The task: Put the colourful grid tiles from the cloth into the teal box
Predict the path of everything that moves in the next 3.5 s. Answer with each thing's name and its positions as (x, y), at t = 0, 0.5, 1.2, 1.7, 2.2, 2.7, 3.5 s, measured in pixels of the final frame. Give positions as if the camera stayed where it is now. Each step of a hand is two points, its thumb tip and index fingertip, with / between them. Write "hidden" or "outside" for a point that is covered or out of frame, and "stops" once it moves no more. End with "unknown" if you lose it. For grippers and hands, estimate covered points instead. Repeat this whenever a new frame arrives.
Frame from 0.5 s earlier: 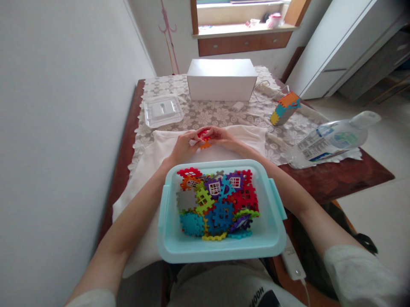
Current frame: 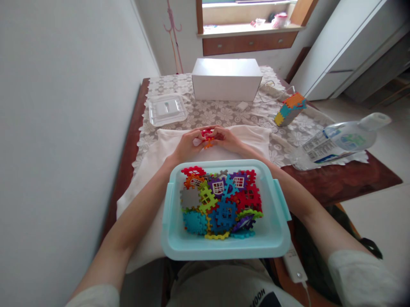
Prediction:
left hand: (208, 142)/(202, 144) (208, 143)/(205, 135) (209, 141)/(204, 130) (207, 141)/(201, 127) (206, 138)/(201, 129) (207, 137)/(203, 136) (206, 136)/(203, 135)
right hand: (209, 143)/(214, 140) (209, 141)/(209, 137) (210, 139)/(211, 129) (210, 138)/(209, 124) (210, 137)/(214, 135) stops

